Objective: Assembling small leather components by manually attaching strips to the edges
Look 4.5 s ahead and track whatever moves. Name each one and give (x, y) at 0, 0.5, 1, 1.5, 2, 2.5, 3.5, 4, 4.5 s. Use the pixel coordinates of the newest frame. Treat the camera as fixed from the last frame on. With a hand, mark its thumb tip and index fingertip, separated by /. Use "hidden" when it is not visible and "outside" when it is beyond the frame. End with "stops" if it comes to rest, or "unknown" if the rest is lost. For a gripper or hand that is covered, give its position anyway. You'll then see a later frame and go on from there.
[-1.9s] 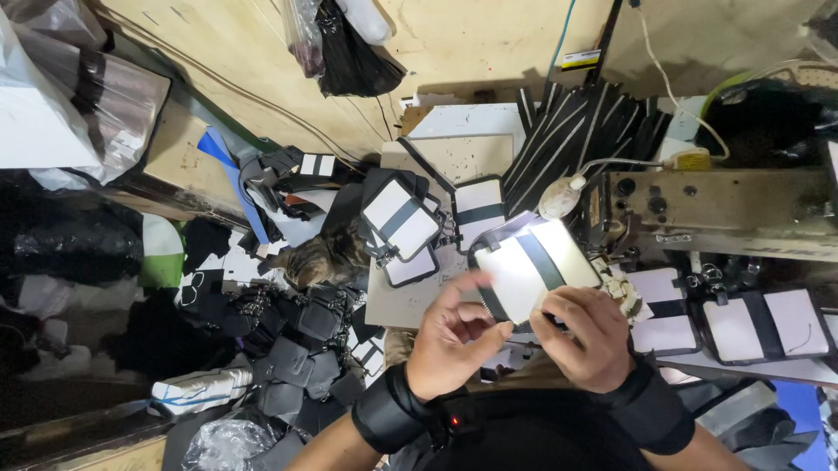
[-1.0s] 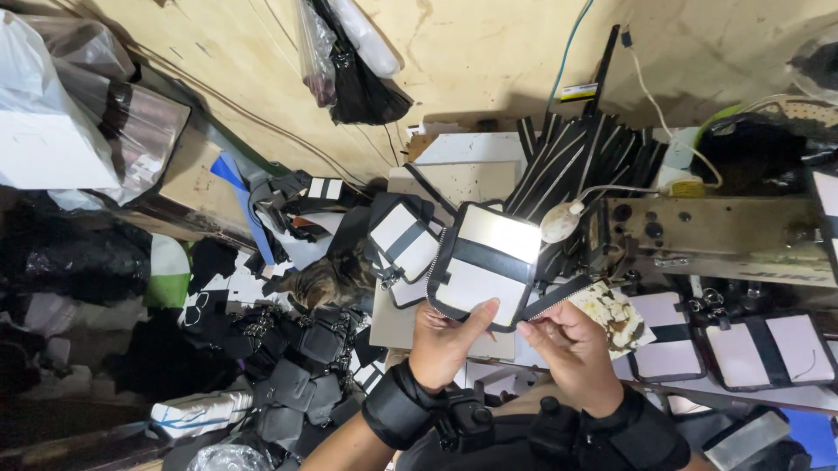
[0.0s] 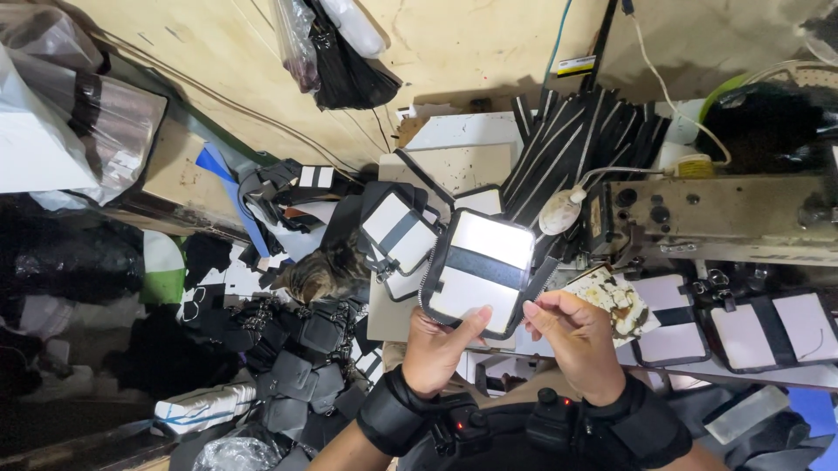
left hand: (488, 313)/(488, 310) (489, 317)/(489, 316) (495, 324)/(493, 326) (490, 318)/(492, 320) (489, 317)/(489, 323) (481, 315)/(486, 316) (488, 325)/(489, 328) stops
right hand: (529, 308)/(525, 320) (527, 309)/(527, 324) (528, 305)/(540, 333) (518, 323)/(521, 342) (531, 315)/(528, 312) (522, 330)/(521, 310) (529, 316)/(529, 319) (528, 311)/(531, 335) (519, 327)/(523, 347)

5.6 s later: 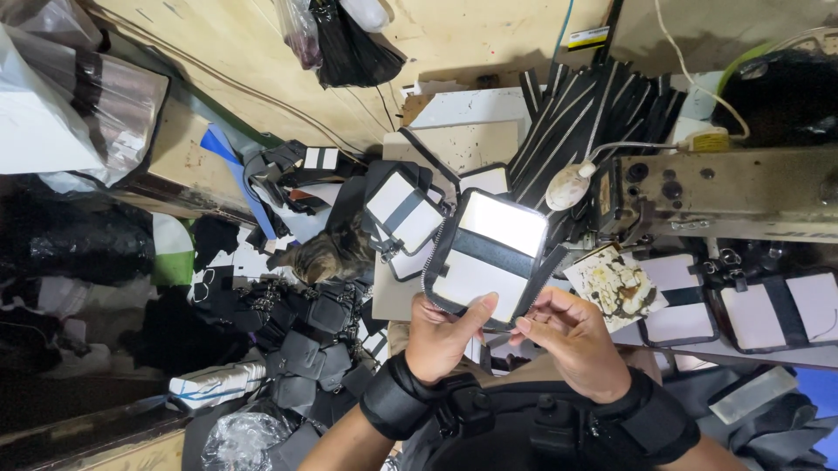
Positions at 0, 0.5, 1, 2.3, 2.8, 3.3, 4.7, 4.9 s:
left hand: (494, 300)/(492, 310) (494, 299)/(493, 311) (496, 300)/(497, 306) (501, 312)/(497, 322) (490, 311)/(494, 298) (478, 300)/(472, 317) (474, 305)/(476, 319) (475, 306)/(474, 327)
right hand: (517, 324)/(515, 317) (514, 326)/(510, 312) (518, 322)/(512, 313) (521, 325)/(531, 332) (525, 301)/(522, 306) (506, 322)/(498, 304) (500, 330)/(500, 323) (501, 330)/(503, 319)

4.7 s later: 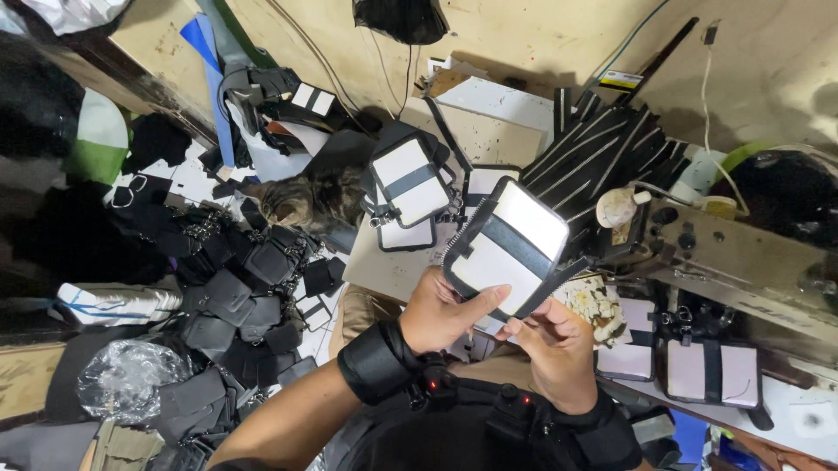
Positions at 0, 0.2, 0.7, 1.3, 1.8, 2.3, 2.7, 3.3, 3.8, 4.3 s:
black leather panel with white backing and zipper edge: (508, 249) (513, 249) (514, 255) (510, 270) (522, 304) (522, 303) (519, 295) (522, 291) (523, 295) (532, 286)
left hand: (506, 291)/(501, 305) (511, 292)/(503, 312) (516, 301)/(501, 321) (466, 299)/(430, 211) (504, 290)/(511, 277) (504, 280)/(506, 262) (503, 275)/(506, 258) (506, 273)/(510, 260) (506, 281)/(509, 270) (523, 273)/(527, 261)
right hand: (511, 322)/(510, 315) (510, 322)/(512, 313) (523, 322)/(543, 339) (549, 290)/(553, 312) (551, 307)/(554, 281) (547, 281)/(544, 282) (550, 265)/(536, 272) (549, 266)/(543, 277) (540, 277)/(537, 283) (550, 289)/(547, 282)

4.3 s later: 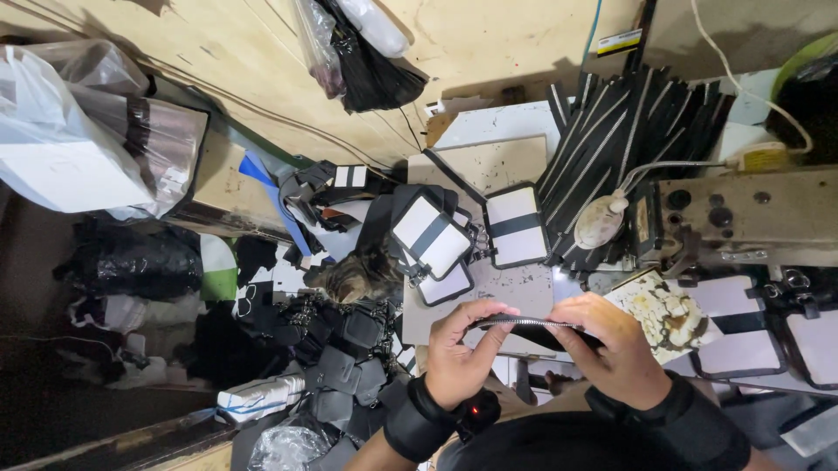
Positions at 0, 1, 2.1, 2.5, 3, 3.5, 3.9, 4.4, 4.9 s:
black leather panel with white backing and zipper edge: (526, 331) (529, 336) (460, 344) (431, 338) (416, 338) (436, 339) (507, 361) (481, 367) (481, 373)
black zipper strip: (453, 175) (453, 175) (453, 175) (453, 175) (452, 172) (466, 225) (511, 328) (515, 332) (514, 337)
left hand: (510, 321)/(509, 310) (508, 320)/(511, 317) (427, 319)/(431, 320) (398, 318)/(401, 316) (385, 327)/(388, 323) (422, 349)/(430, 341) (502, 358)/(502, 352) (455, 356)/(467, 353) (459, 364)/(463, 356)
right hand: (551, 328)/(547, 320) (544, 335)/(544, 327) (487, 283)/(488, 275) (482, 224)/(477, 208) (498, 214)/(488, 206) (496, 249)/(495, 242) (552, 319)/(541, 314) (580, 317)/(568, 305) (581, 317)/(570, 309)

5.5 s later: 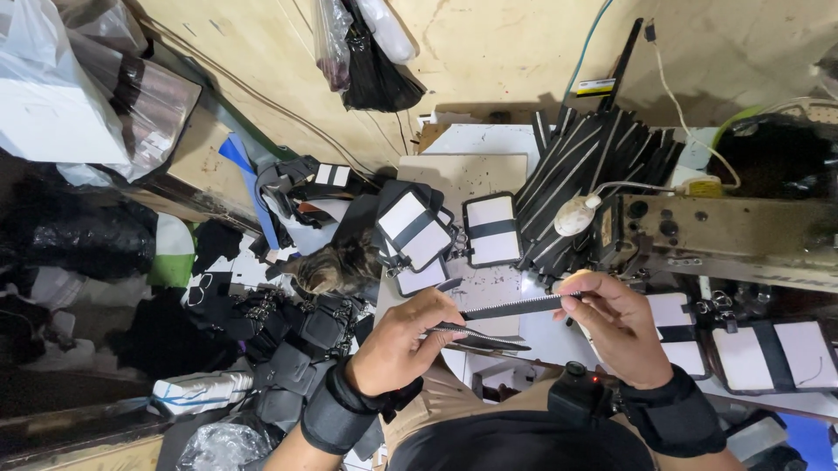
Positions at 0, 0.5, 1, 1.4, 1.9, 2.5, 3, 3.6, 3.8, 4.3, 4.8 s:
black leather panel with white backing and zipper edge: (482, 340) (465, 338) (464, 339) (472, 336) (475, 334) (482, 330) (532, 312) (550, 293) (550, 293) (554, 293) (559, 292)
black zipper strip: (511, 309) (516, 303) (514, 302) (513, 289) (509, 279) (516, 273) (564, 260) (588, 252) (590, 254) (592, 259) (592, 262)
left hand: (457, 331)/(464, 324) (442, 332)/(445, 325) (443, 329)/(443, 323) (449, 313)/(447, 309) (452, 309)/(451, 303) (458, 301)/(457, 299) (505, 274)/(502, 273) (523, 262)/(521, 262) (524, 264)/(522, 263) (524, 269)/(519, 266) (522, 273)/(522, 269)
right hand: (567, 304)/(563, 296) (599, 294)/(593, 281) (599, 296)/(592, 280) (591, 315)/(584, 290) (568, 305)/(571, 284) (584, 289)/(583, 279) (630, 286)/(625, 272) (654, 285)/(652, 269) (660, 284)/(656, 270) stops

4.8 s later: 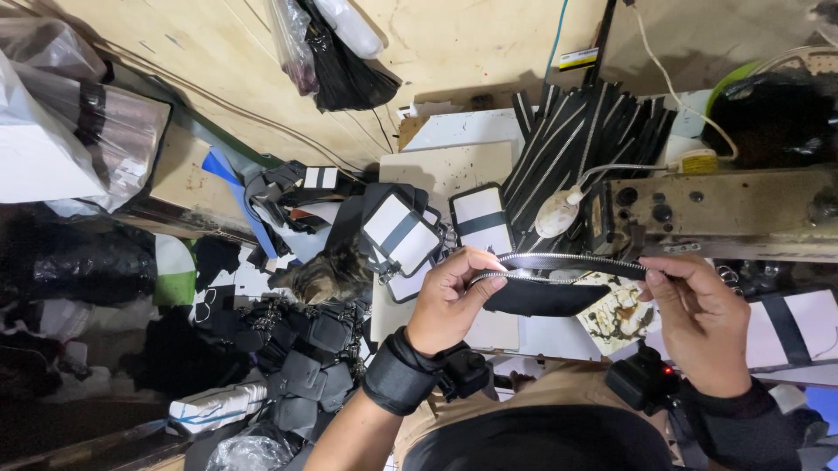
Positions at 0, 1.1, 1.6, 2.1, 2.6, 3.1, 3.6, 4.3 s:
black leather panel with white backing and zipper edge: (541, 294) (512, 311) (509, 311) (493, 295) (489, 297) (486, 298) (485, 293) (505, 297)
black zipper strip: (572, 260) (546, 272) (533, 262) (492, 256) (450, 249) (452, 248) (450, 247) (504, 259)
left hand: (501, 278)/(500, 274) (475, 279)/(474, 275) (466, 280)/(466, 274) (441, 258)/(442, 257) (435, 265)/(435, 263) (434, 272)/(433, 268) (433, 269)/(433, 265) (479, 282)/(481, 272)
right hand: (650, 278)/(646, 264) (622, 291)/(614, 273) (596, 294)/(581, 276) (551, 294)/(544, 287) (549, 290)/(543, 286) (544, 291)/(536, 289) (540, 292)/(530, 285) (544, 319)/(539, 297)

